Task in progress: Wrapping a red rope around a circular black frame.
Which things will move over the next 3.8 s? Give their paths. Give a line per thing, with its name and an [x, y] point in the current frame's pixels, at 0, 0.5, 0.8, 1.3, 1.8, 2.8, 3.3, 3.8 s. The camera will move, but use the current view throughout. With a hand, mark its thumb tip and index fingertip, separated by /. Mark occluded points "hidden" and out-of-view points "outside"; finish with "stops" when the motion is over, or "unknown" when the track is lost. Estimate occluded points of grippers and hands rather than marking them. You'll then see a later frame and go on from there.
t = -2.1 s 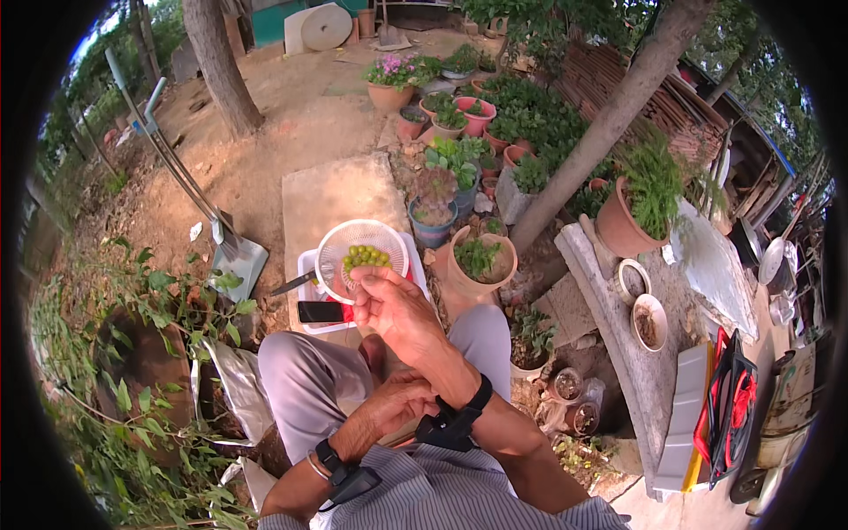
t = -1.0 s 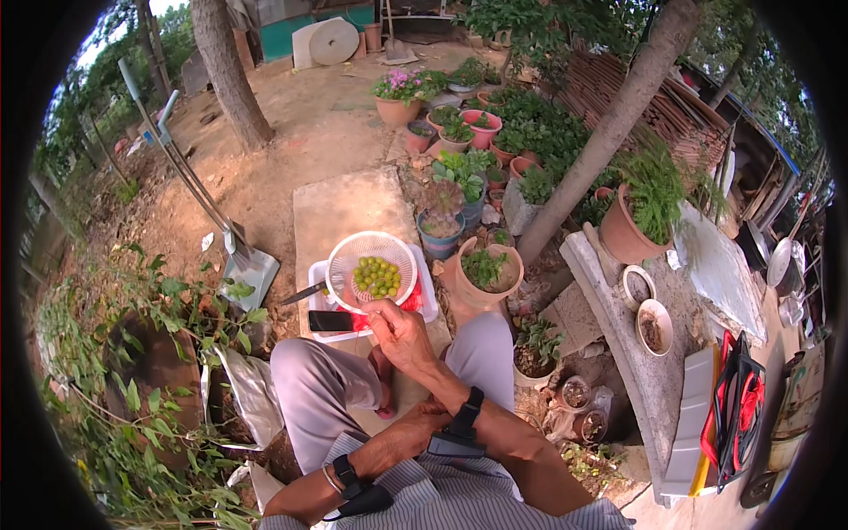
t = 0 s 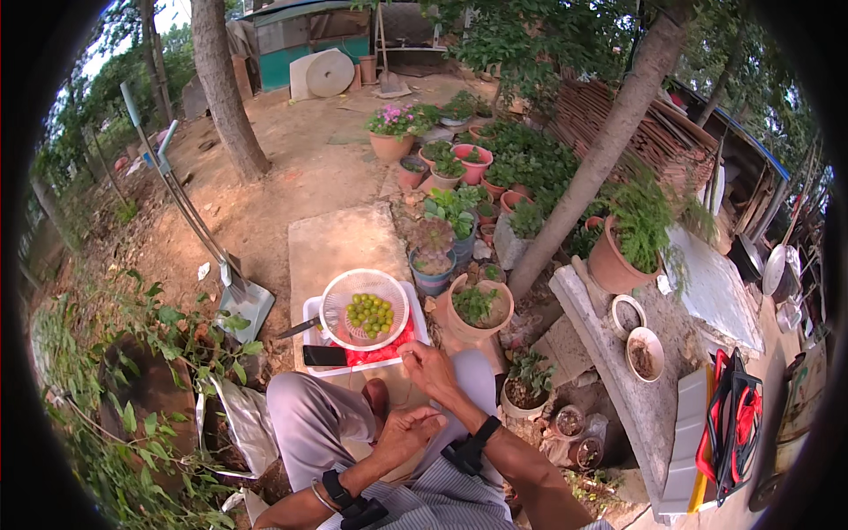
left hand: [442, 425]/[446, 422] [458, 449]/[457, 427] [454, 449]/[457, 424] [444, 444]/[454, 427] [440, 432]/[453, 423] [461, 419]/[466, 419] [461, 417]/[470, 412] [447, 434]/[453, 432]
right hand: [406, 354]/[404, 352] [381, 339]/[379, 339] [386, 337]/[380, 337] [390, 327]/[384, 327] [355, 401]/[353, 399] [444, 460]/[432, 458] [445, 460]/[435, 456] [429, 447]/[421, 433]

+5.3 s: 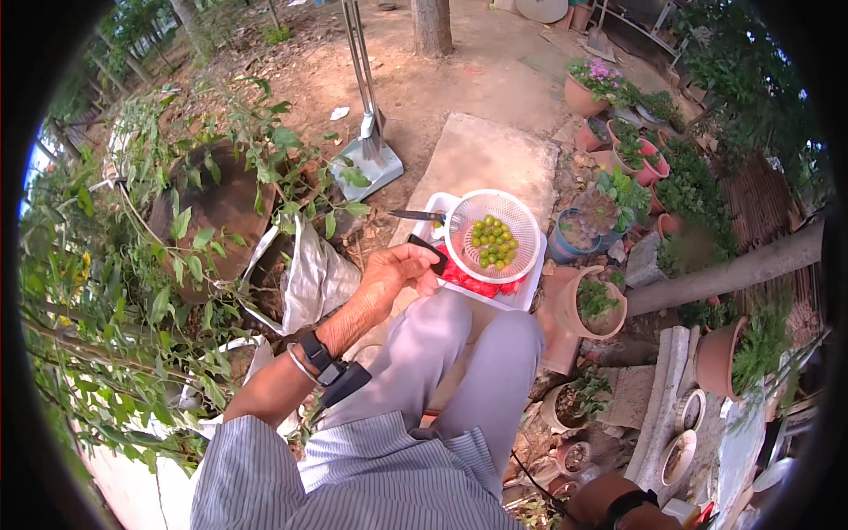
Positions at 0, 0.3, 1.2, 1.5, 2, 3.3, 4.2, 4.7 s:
left hand: [437, 275]/[446, 271] [431, 270]/[436, 270] [385, 270]/[390, 270] [391, 260]/[399, 262] outside [462, 308]/[468, 298] [500, 322]/[506, 315] [493, 315]/[501, 310]

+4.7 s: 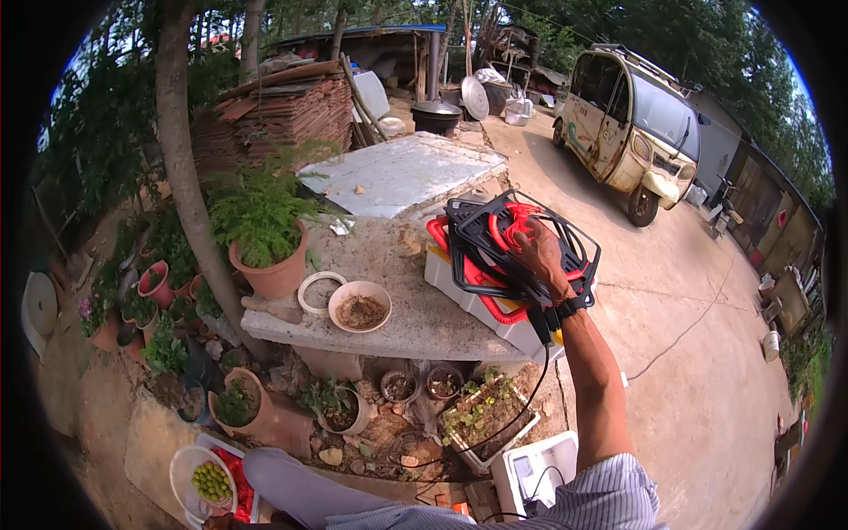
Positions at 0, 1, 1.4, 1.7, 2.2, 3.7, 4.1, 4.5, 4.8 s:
black frame with circular ring partly wrapped in red: [525, 246] [523, 247] [535, 250] [530, 254] [527, 251] [262, 443] [263, 433] [220, 450] [206, 461]
bundle of red rope: [522, 223] [505, 226] [501, 223] [495, 227] [502, 210] [229, 513] [249, 501] [215, 515] [211, 526]
left hand: [233, 525]/[230, 516] outside/[224, 522] outside/[226, 522] [229, 529]/[227, 521] outside/[226, 521] [193, 495]/[210, 474] [202, 490]/[212, 473] [176, 506]/[187, 486] [174, 524]/[176, 505]
right hand: [513, 237]/[524, 224] [519, 221]/[522, 222] [470, 256]/[491, 228] [466, 271]/[487, 226] [494, 230]/[504, 204] [305, 520]/[260, 529] [391, 434]/[371, 395] [582, 303]/[594, 303] [571, 310]/[568, 305]

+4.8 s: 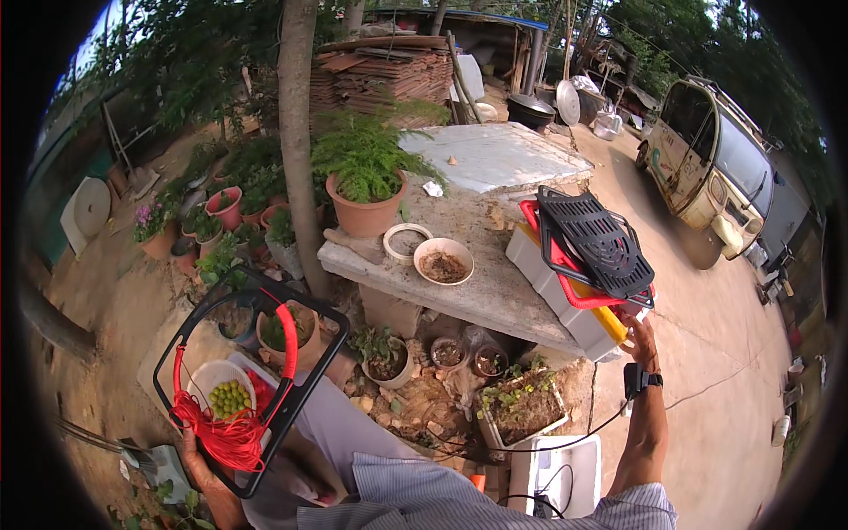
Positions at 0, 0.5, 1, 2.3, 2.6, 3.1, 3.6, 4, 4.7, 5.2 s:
black frame with circular ring partly wrapped in red: [245, 371] [243, 375] [226, 387] hidden hidden hidden hidden hidden hidden hidden
bundle of red rope: [228, 435] [226, 433] [210, 447] hidden hidden hidden hidden hidden hidden hidden
stack of black grate and red and black frames: [594, 246] [580, 238] [570, 233] stops
white foam box with yellow tape: [563, 294] [549, 292] [543, 279] [543, 279] [543, 279] [543, 279] [543, 279] [543, 279] [543, 279] [548, 291]
cream bowl with dirt: [444, 262] [444, 262] [444, 262] [440, 327] [441, 324] [437, 323] stops
left hand: [184, 425]/[194, 407] [186, 422]/[192, 405] [173, 444]/[181, 429] unknown
right hand: [631, 315]/[628, 312] [599, 308]/[601, 316] [480, 298]/[479, 298] [454, 338]/[450, 345] [453, 329]/[451, 332] [449, 328]/[446, 328] [432, 339]/[432, 344] [477, 375]/[471, 377] [575, 329]/[577, 304] [550, 315]/[562, 296]

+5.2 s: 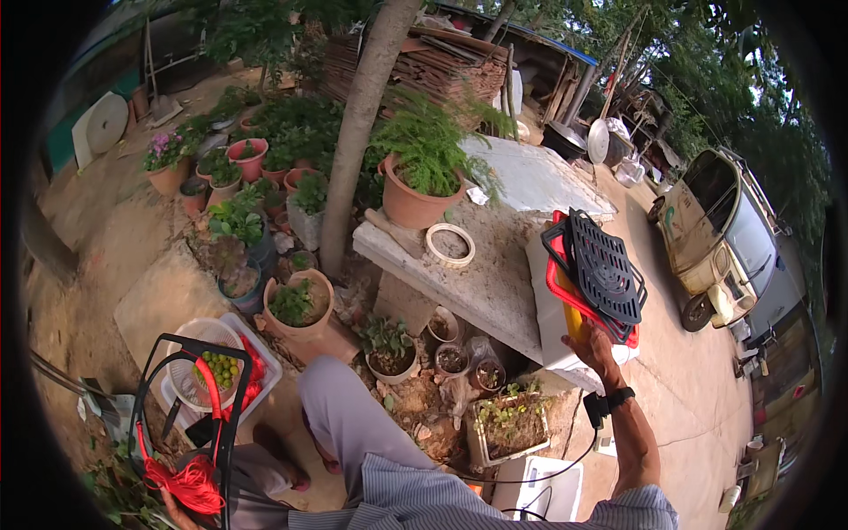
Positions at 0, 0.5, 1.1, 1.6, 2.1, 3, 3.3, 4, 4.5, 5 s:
black frame with circular ring partly wrapped in red: hidden hidden [181, 418] [176, 419] [186, 416] [189, 404] [195, 405] [193, 422] stops
bundle of red rope: hidden hidden [187, 488] [179, 486] [182, 479] [186, 470] [187, 467] [189, 473] stops
stack of black grate and red and black frames: [600, 272] [577, 264] [536, 236] [537, 238] [545, 237] [527, 237] [528, 238] [527, 237] [536, 241] [515, 226]
white foam box with yellow tape: [563, 321] [538, 310] [510, 302] [513, 302] [510, 309] stops
right hand: [566, 344]/[579, 329] [522, 305]/[536, 301] [472, 272]/[488, 274] [472, 286]/[491, 278] [535, 303]/[553, 278] [586, 266]/[576, 279] [584, 268]/[577, 274] [588, 265]/[580, 263] [592, 276]/[586, 270] [582, 262]/[572, 256]

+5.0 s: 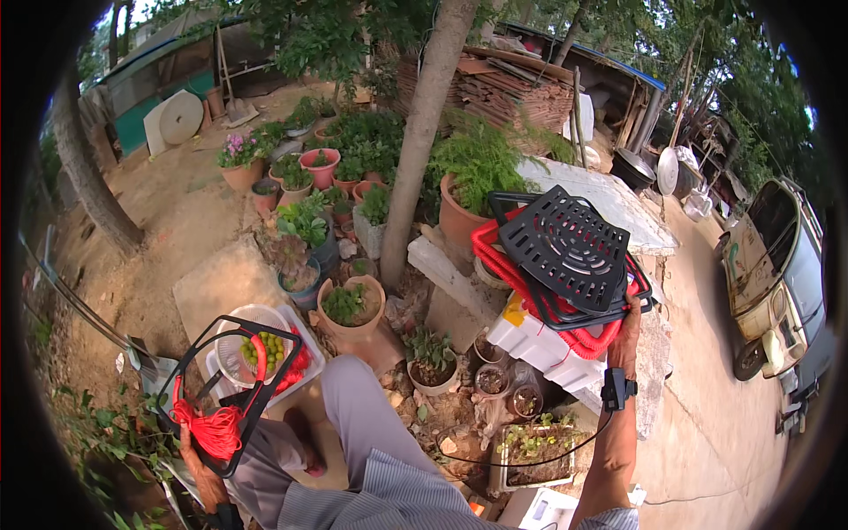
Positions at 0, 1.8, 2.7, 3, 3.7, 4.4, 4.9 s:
black frame with circular ring partly wrapped in red: [225, 384] hidden [232, 396] [235, 402] [250, 399] [250, 411] [250, 404]
bundle of red rope: [213, 431] hidden [222, 448] [234, 460] [257, 456] [252, 443] [342, 360]
stack of black grate and red and black frames: [564, 252] [547, 243] [514, 267] stops
right hand: [627, 293]/[619, 286] [607, 287]/[598, 282] outside [251, 503]/[276, 502] [228, 443]/[237, 427] [244, 445]/[242, 424] [336, 309]/[328, 308]

